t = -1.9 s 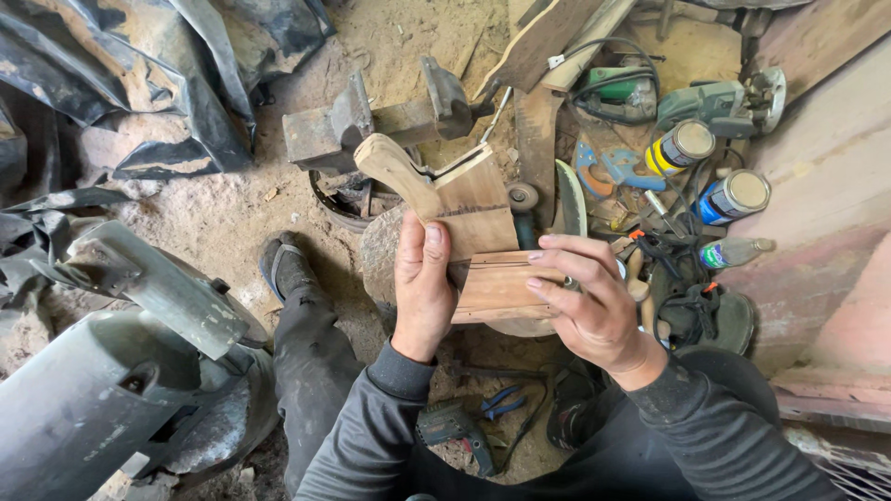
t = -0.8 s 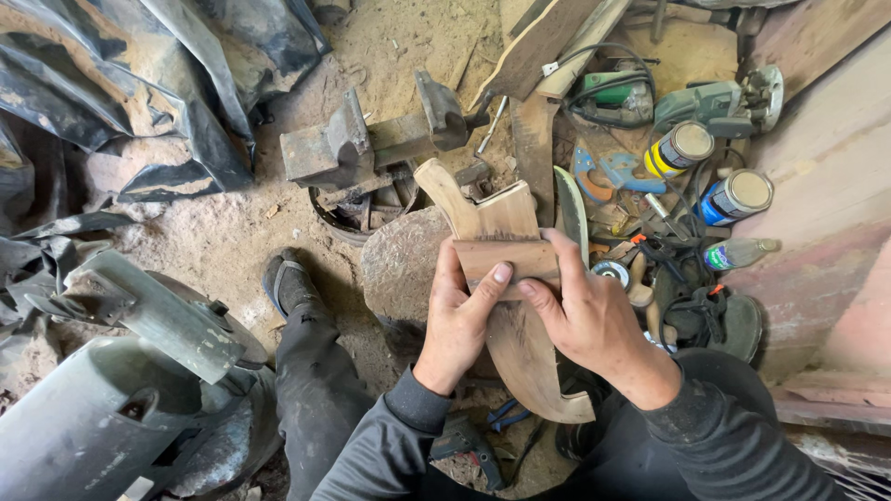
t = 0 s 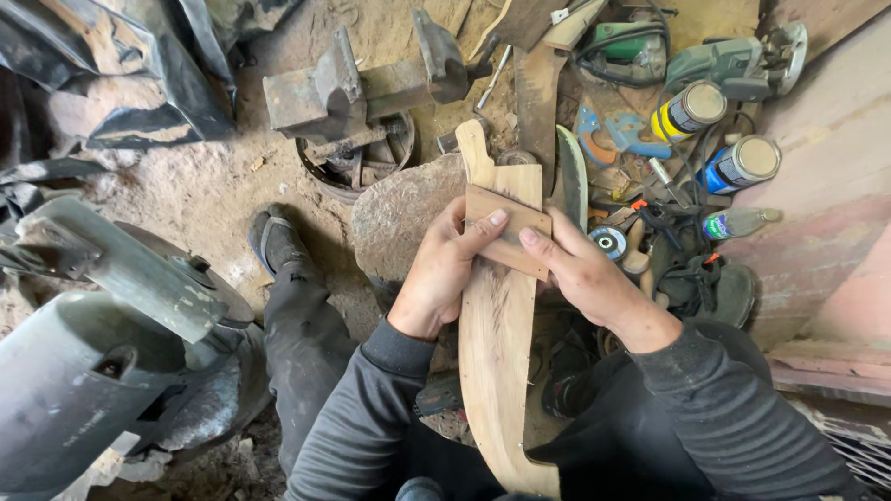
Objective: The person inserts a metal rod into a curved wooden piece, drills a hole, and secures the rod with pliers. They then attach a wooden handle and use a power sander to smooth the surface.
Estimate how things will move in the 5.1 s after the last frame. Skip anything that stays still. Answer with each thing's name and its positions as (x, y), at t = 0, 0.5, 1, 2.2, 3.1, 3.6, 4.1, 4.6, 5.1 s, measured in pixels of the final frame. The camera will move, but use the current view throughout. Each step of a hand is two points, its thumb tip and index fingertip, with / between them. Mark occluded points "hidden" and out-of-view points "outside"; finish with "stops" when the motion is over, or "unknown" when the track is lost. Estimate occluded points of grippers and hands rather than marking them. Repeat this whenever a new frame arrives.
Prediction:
curved wooden knife sheath: (498, 309) (496, 305) (497, 265) (461, 283) (454, 312) (455, 306) (493, 273) (507, 268) (500, 279)
small rectangular wooden block: (508, 231) (505, 227) (510, 227) (451, 202) (505, 229) (501, 224) (521, 219) (527, 220) (520, 224)
left hand: (498, 213)/(503, 199) (495, 210)/(502, 193) (512, 223)/(508, 202) (435, 184)/(449, 156) (497, 209)/(505, 174) (489, 203)/(498, 172) (529, 220)/(479, 133) (533, 225)/(509, 193) (523, 226)/(507, 201)
right hand: (531, 233)/(513, 216) (523, 233)/(511, 212) (523, 243)/(522, 197) (541, 243)/(540, 200) (544, 251)/(553, 197) (550, 255)/(557, 205) (543, 258)/(548, 217) (533, 252)/(538, 224) (533, 247)/(526, 215)

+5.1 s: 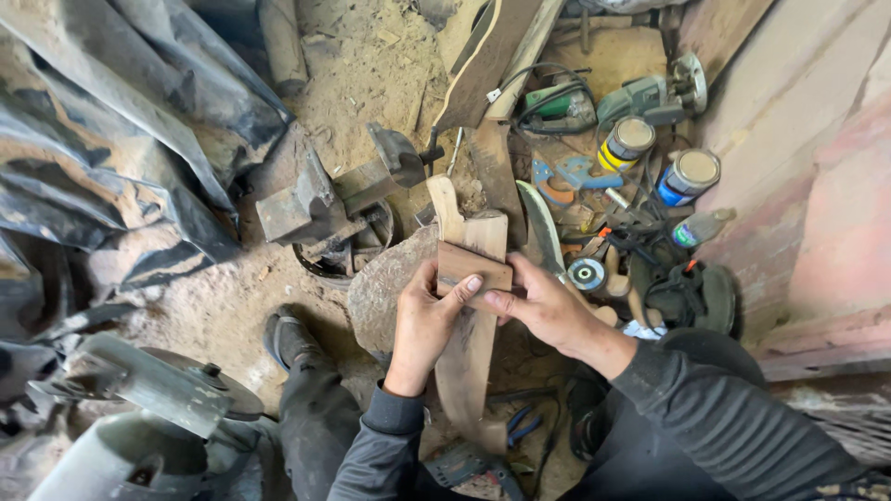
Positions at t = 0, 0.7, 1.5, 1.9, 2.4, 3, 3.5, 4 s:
curved wooden knife sheath: (469, 327) (475, 317) (470, 339) (472, 384) (454, 390) (382, 316) (385, 327) (386, 341)
small rectangular wooden block: (475, 276) (467, 264) (492, 295) (505, 354) (482, 361) (395, 266) (393, 287) (390, 293)
left hand: (474, 277)/(461, 258) (462, 270)/(461, 259) (490, 307)/(470, 261) (517, 361)/(509, 313) (503, 362)/(493, 324) (422, 279)/(413, 259) (421, 276)/(400, 261) (413, 269)/(387, 264)
right hand: (489, 293)/(482, 267) (490, 280)/(492, 249) (651, 437)/(707, 380) (587, 458)/(589, 432) (635, 474)/(647, 475) (669, 497)/(671, 497) (764, 488)/outside (761, 479)/outside

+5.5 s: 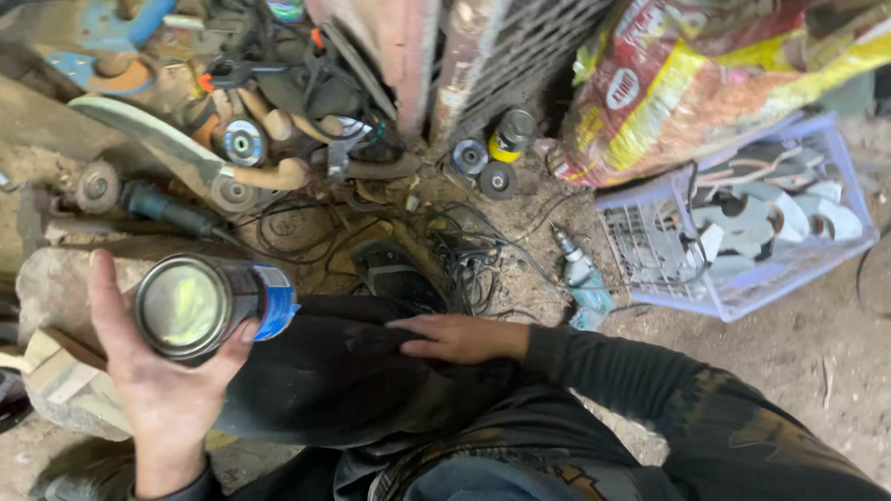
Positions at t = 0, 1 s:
metal can with blue label: (216, 305) (17, 451)
left hand: (251, 327)/(99, 270) (16, 458)/outside
right hand: (408, 351)/(391, 325) (464, 179)/(468, 170)

